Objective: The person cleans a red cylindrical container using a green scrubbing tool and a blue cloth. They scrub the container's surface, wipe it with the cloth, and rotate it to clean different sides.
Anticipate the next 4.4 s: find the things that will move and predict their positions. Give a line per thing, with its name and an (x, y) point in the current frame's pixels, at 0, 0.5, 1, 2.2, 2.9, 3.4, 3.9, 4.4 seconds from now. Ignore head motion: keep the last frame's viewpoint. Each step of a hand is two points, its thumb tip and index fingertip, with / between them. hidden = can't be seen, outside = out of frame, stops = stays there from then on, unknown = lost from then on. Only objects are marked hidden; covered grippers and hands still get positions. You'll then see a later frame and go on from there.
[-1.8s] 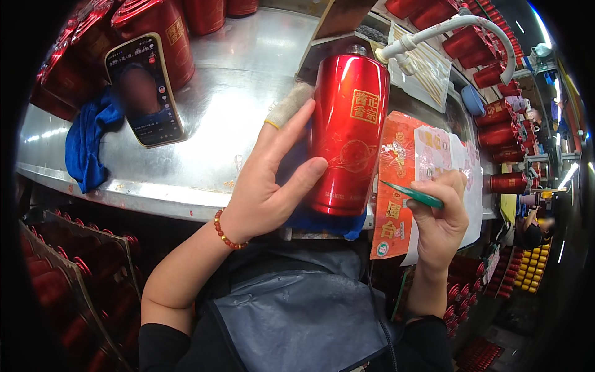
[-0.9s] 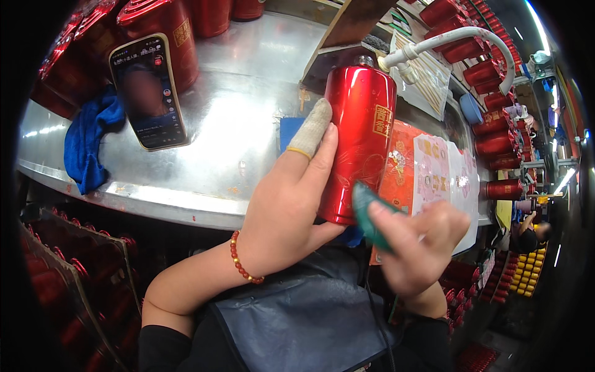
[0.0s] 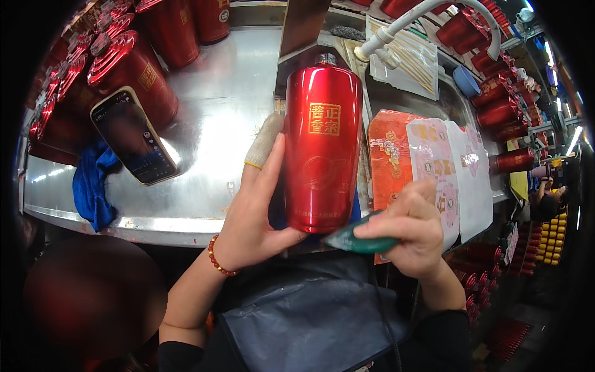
red bottle with gold lettering: (322, 146) (322, 145) (321, 133) (314, 144) (321, 147) (321, 141) stops
green scraper tool: (358, 238) (355, 255) (322, 188) (445, 154) (429, 105) (467, 264) (474, 281) (401, 295)
thin gold decal strip: hidden hidden hidden hidden (397, 77) (407, 122) (411, 260) (363, 249)
left hand: (308, 224)/(284, 134) (310, 224)/(282, 133) (312, 232)/(281, 146) (314, 237)/(264, 142) (317, 247)/(259, 140) (402, 309)/(432, 223) (335, 282)/(348, 275) (348, 266)/(352, 254)
right hand: (362, 243)/(358, 228) (354, 257)/(352, 242) (346, 162)/(335, 151) (437, 121)/(434, 129) (423, 90)/(427, 97) (454, 222)/(456, 214) (470, 236)/(472, 237) (378, 262)/(377, 223)

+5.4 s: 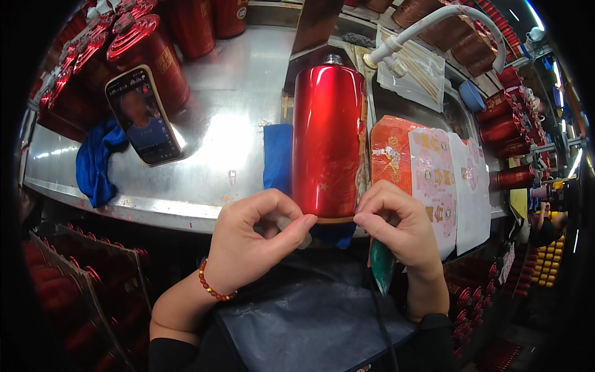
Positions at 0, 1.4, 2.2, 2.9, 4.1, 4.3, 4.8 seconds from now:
thin gold decal strip: (335, 220) (337, 222) (327, 223) (322, 225) stops
left hand: (308, 221)/(298, 226) (309, 256)/(322, 239) (323, 256)/(343, 240) (308, 216)/(302, 154) (289, 255)/(296, 233) (289, 254)/(306, 241) (320, 238)/(339, 214)
right hand: (358, 221)/(363, 223) (354, 219)/(363, 221) (348, 220)/(359, 223) (358, 230)/(365, 230) (351, 227)/(359, 228) (349, 225)/(356, 226) (345, 220)/(353, 223)

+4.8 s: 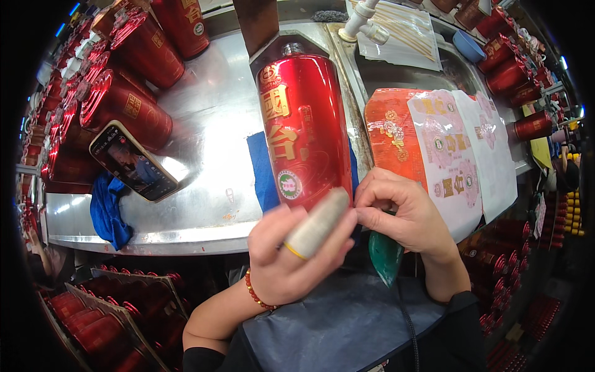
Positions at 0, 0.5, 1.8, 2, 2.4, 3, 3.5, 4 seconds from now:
thin gold decal strip: (325, 228) (322, 229) (317, 229) (323, 229) (333, 225) (320, 227) (328, 226) (294, 232)
left hand: (329, 238)/(339, 213) (305, 221)/(270, 167) (309, 226)/(277, 181) (311, 256)/(310, 238) (333, 228)/(328, 191) (313, 232)/(259, 159) (319, 225)/(260, 155) (324, 224)/(258, 153)

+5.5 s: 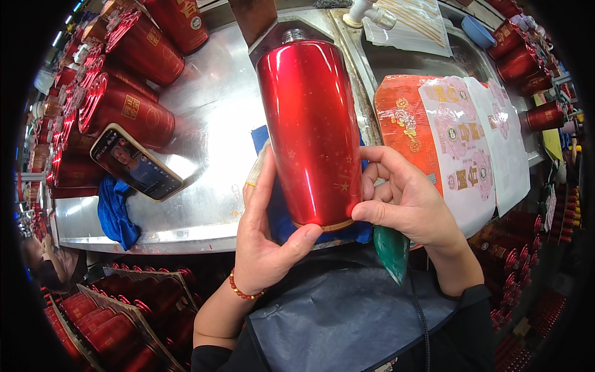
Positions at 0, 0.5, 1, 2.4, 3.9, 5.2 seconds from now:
green scraper tool: (391, 253) (390, 253) (390, 252) (388, 251) (393, 136) (388, 121)
thin gold decal strip: (335, 226) (324, 227) (333, 224) (334, 222) (340, 219) (343, 217)
right hand: (350, 210)/(350, 157) (348, 209)/(350, 157) (350, 208)/(349, 158) (346, 208)/(346, 157) (332, 107)/(311, 91) (313, 88)/(310, 78)

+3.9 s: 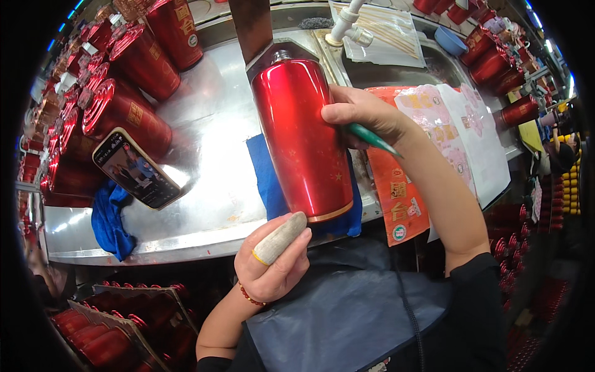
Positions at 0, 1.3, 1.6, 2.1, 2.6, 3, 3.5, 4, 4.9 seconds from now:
green scraper tool: (372, 139) (367, 126) (340, 150) (347, 142) (376, 162) (378, 162) (374, 167) (368, 139) (374, 146)
left hand: (294, 242)/(308, 228) (308, 248)/(319, 232) (313, 248)/(323, 231) (334, 231)/(352, 211) (305, 230)/(289, 205) (307, 242)/(320, 232) (308, 210)/(316, 180) (299, 238)/(307, 230) (309, 227)/(296, 207)
right hand: (319, 115)/(299, 105) (304, 98)/(297, 93) (274, 124)/(296, 97) (281, 115)/(288, 94) (317, 132)/(311, 97) (319, 134)/(310, 101) (315, 131)/(310, 96) (313, 109)/(295, 101) (320, 110)/(306, 96)

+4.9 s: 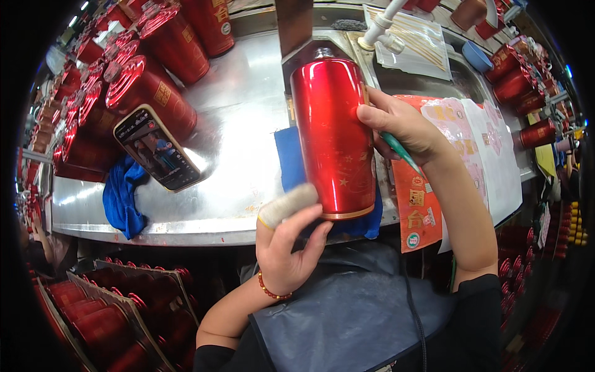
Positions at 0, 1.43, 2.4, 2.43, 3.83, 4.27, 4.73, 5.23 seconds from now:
green scraper tool: (400, 152) (390, 153) (391, 161) (388, 161) (392, 159) (396, 150) (378, 163) (404, 153)
thin gold decal strip: (348, 215) (365, 210) hidden hidden (358, 214) (356, 214) (358, 208) (336, 214)
left hand: (328, 224)/(319, 203) (337, 240)/(356, 226) (349, 242)/(371, 224) (350, 237)/(372, 218) (334, 220)/(346, 203) (329, 238)/(340, 228) (328, 235)/(345, 227) (325, 210)/(313, 173)
right hand: (354, 110)/(337, 95) (338, 115)/(329, 95) (341, 121)/(332, 89) (339, 122)/(333, 89) (345, 119)/(333, 88) (356, 110)/(331, 95) (326, 119)/(331, 91) (361, 104)/(352, 88)

